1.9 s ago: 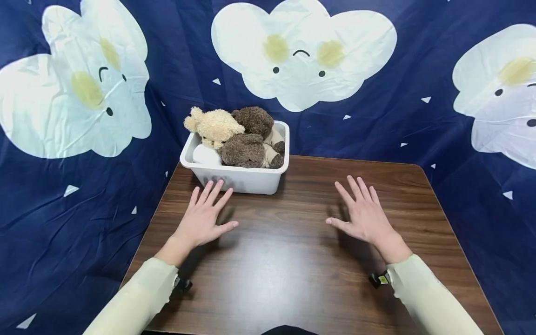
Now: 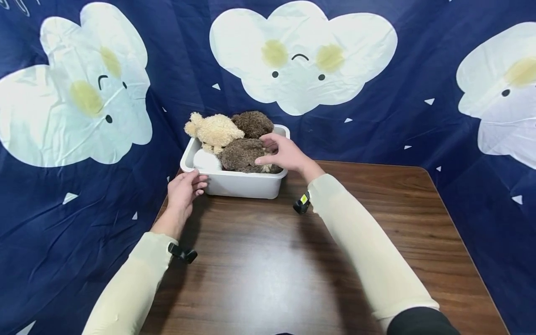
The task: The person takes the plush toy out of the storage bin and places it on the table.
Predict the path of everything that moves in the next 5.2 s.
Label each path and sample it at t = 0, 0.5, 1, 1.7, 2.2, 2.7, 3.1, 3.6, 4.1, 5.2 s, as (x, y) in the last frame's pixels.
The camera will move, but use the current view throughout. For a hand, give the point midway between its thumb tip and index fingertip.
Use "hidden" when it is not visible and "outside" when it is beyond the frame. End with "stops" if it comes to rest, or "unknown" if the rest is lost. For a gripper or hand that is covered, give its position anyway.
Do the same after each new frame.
brown teddy bear in beige shirt: (254, 156) (252, 156) (249, 156) (247, 153) (248, 147) (255, 130) (276, 104) (326, 104) (333, 141) (327, 157)
right hand: (250, 149) (246, 149) (243, 153) (245, 140) (248, 130) (256, 108) (287, 79) (335, 81) (337, 122) (337, 143)

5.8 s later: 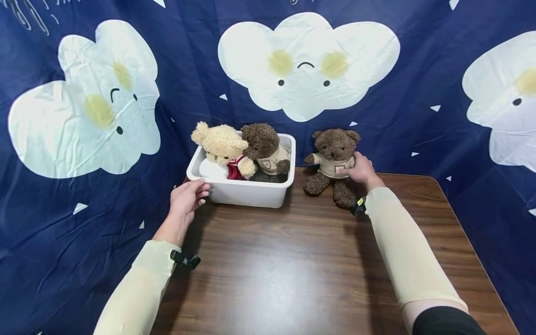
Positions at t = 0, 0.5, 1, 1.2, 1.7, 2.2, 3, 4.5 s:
right hand: (338, 160) (339, 161) (339, 156) (341, 154) (340, 145) (303, 142) (264, 139) (263, 135)

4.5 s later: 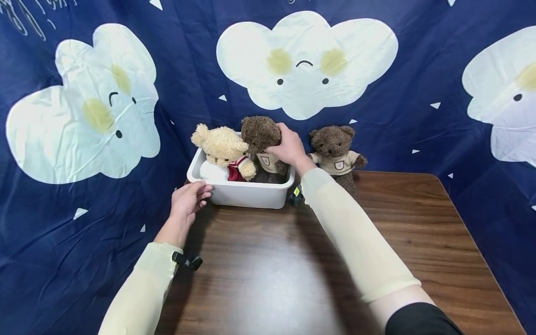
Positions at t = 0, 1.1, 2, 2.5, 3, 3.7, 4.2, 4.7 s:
brown teddy bear in beige shirt: (266, 149) (290, 119) (380, 125) (404, 147) (392, 165) (388, 169) (384, 163) (385, 164)
right hand: (262, 135) (293, 94) (388, 105) (415, 133) (402, 157) (396, 162) (400, 155) (400, 156)

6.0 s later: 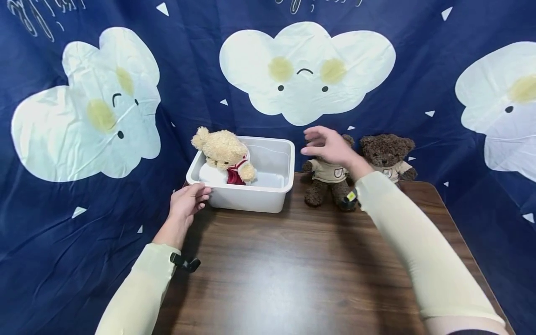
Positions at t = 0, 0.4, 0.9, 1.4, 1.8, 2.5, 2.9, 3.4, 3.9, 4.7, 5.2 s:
cream teddy bear in striped sweater: (224, 154) (224, 154) (224, 154) (223, 153) (223, 152) (228, 143) (239, 131) (259, 108) (311, 109) (337, 187) (340, 201)
right hand: (297, 141) (254, 150) (232, 153) (223, 154) (222, 153) (232, 137) (243, 125) (268, 95) (324, 93) (353, 179) (352, 195)

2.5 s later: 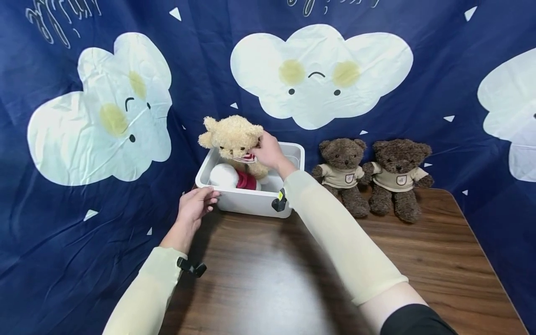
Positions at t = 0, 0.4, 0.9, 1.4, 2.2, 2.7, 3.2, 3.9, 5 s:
cream teddy bear in striped sweater: (237, 146) (249, 135) (269, 112) (323, 114) (349, 193) (351, 207) (349, 206) (347, 203) (350, 198)
right hand: (241, 140) (253, 128) (279, 99) (336, 97) (366, 186) (364, 202) (360, 196) (356, 194) (360, 164)

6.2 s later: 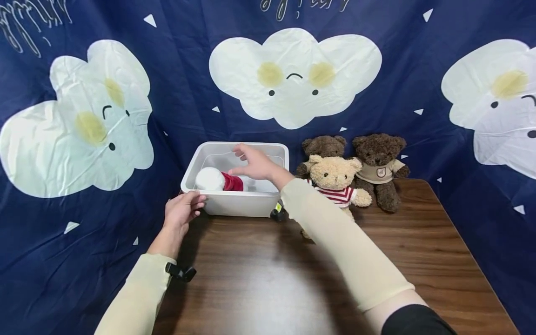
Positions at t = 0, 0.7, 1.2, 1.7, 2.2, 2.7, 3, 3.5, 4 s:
white plush dog in red top: (218, 181) (214, 179) (214, 180) (216, 180) (217, 181) (218, 172) (220, 165) (229, 156) (250, 144)
right hand: (223, 160) (210, 178) (212, 180) (218, 184) (219, 185) (213, 173) (215, 163) (227, 150) (249, 137)

